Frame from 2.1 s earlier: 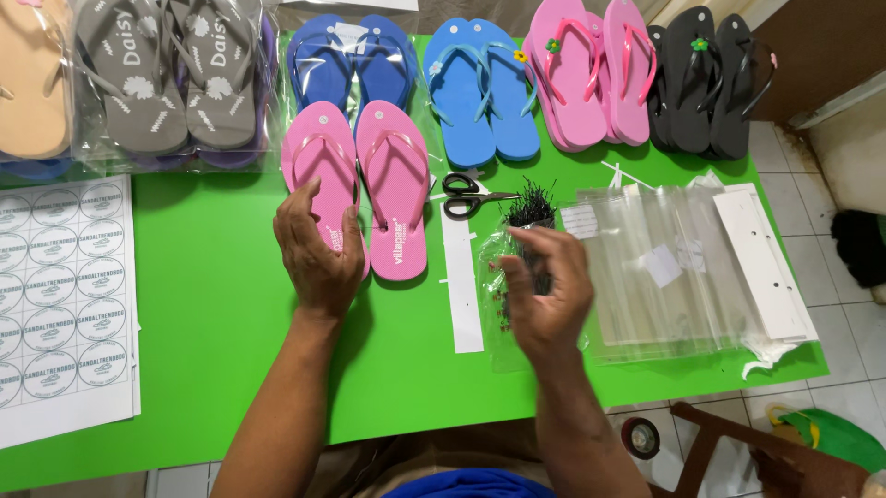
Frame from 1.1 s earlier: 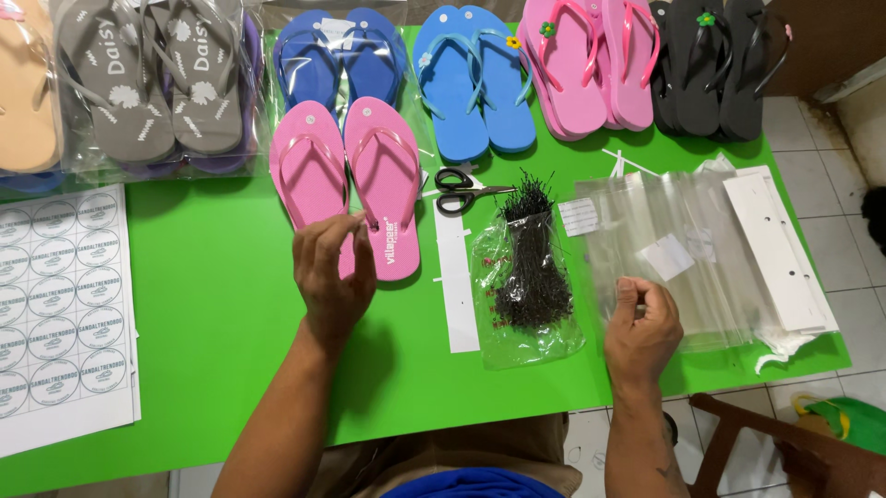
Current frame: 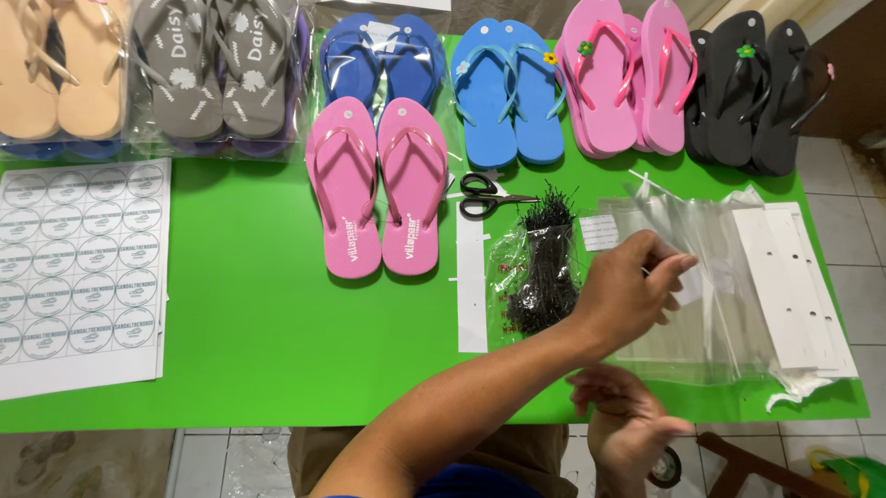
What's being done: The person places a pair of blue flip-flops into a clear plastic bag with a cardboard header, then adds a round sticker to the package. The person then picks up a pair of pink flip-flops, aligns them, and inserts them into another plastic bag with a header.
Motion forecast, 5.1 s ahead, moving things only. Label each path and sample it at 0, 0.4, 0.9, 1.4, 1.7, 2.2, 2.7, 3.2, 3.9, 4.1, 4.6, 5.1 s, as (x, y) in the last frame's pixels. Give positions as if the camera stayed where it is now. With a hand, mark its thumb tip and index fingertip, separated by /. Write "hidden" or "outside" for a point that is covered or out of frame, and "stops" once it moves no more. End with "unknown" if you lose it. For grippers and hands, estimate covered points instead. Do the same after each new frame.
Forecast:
pair of pink flip-flops with white lettering: (378, 187) (378, 187) (378, 187) (378, 187) (378, 187) (371, 176) (396, 150) (428, 137) (431, 164) (455, 151) (460, 146) (467, 137)
clear plastic bag with white header: (720, 288) (624, 274) (342, 290) (295, 299) stops
left hand: (692, 260)/(679, 266) (521, 265)/(519, 264) (211, 259)/(205, 267) (236, 227)/(191, 207) (329, 179)/(276, 163) (331, 179)/(304, 185) (348, 178)/(323, 147) (363, 196)/(341, 156) (383, 209)/(364, 165) (403, 218)/(387, 187) (419, 217)/(407, 192) (423, 223)/(413, 199)
right hand: (703, 422)/(593, 361) (744, 324)/(727, 316) (433, 334)/(436, 301) (395, 312)/(401, 284) (422, 231)/(441, 203) (409, 227)/(433, 193) (430, 216)/(446, 183) (455, 207)/(464, 185) (430, 219)/(446, 186) (457, 201)/(465, 182) (457, 200)/(471, 182) (458, 203)/(479, 179)

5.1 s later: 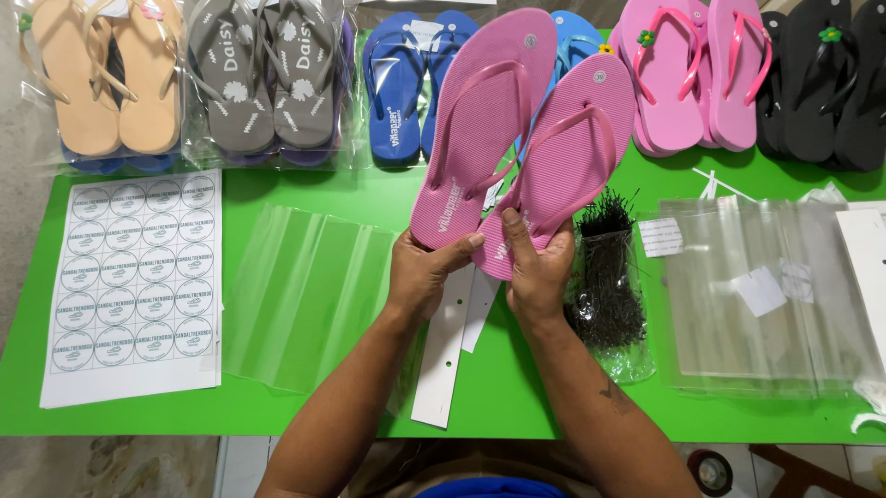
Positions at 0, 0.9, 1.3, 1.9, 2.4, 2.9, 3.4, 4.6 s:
pair of pink flip-flops with white lettering: (522, 147) (537, 259) (600, 210) (605, 202) (607, 199) (603, 200) (600, 202) (556, 272)
clear plastic bag with white header: (346, 311) (346, 311) (346, 311) (346, 314) (330, 325) (329, 323) (318, 332) (325, 305)
left hand: (475, 237)/(463, 211) (456, 294)/(464, 257) (453, 271)/(433, 260) (465, 322)/(453, 278) (440, 283)/(436, 267) (447, 296)/(434, 254) (427, 280)/(422, 276) (421, 260)/(421, 218)
right hand: (511, 216)/(533, 190) (624, 217)/(603, 216) (700, 192)/(670, 191) (704, 187)/(680, 199) (705, 188)/(682, 194) (700, 187)/(677, 195) (696, 187)/(672, 196) (637, 220)/(618, 227)

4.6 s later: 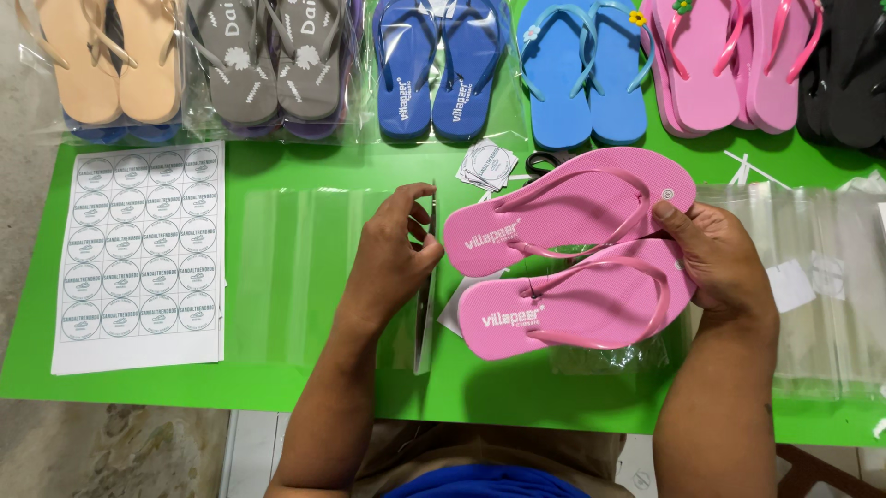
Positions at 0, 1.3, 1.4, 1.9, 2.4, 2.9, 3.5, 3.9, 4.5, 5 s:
pair of pink flip-flops with white lettering: (572, 255) (612, 208) (617, 206) (624, 198) (626, 200) (576, 272) (576, 249) (548, 244) (485, 265) (475, 267)
clear plastic bag with white header: (330, 279) (393, 277) (393, 277) (396, 272) (373, 270) (354, 257) (360, 266) (378, 282) (374, 280) (367, 267)
left hand: (430, 236)/(431, 192) (484, 294)/(452, 261) (493, 310)/(463, 275) (511, 323)/(505, 281) (466, 303)/(465, 266) (452, 267)/(441, 227) (461, 285)/(455, 232) (481, 283)/(474, 228) (480, 265)/(468, 214) (484, 268)/(469, 219)
right hand: (665, 202)/(643, 208) (715, 181)/(688, 194) (721, 180)/(693, 194) (732, 176)/(702, 186) (735, 179)/(704, 185) (659, 210)/(642, 226) (655, 203)/(638, 216) (629, 203)/(608, 205) (557, 226)/(572, 197) (549, 222)/(526, 228)

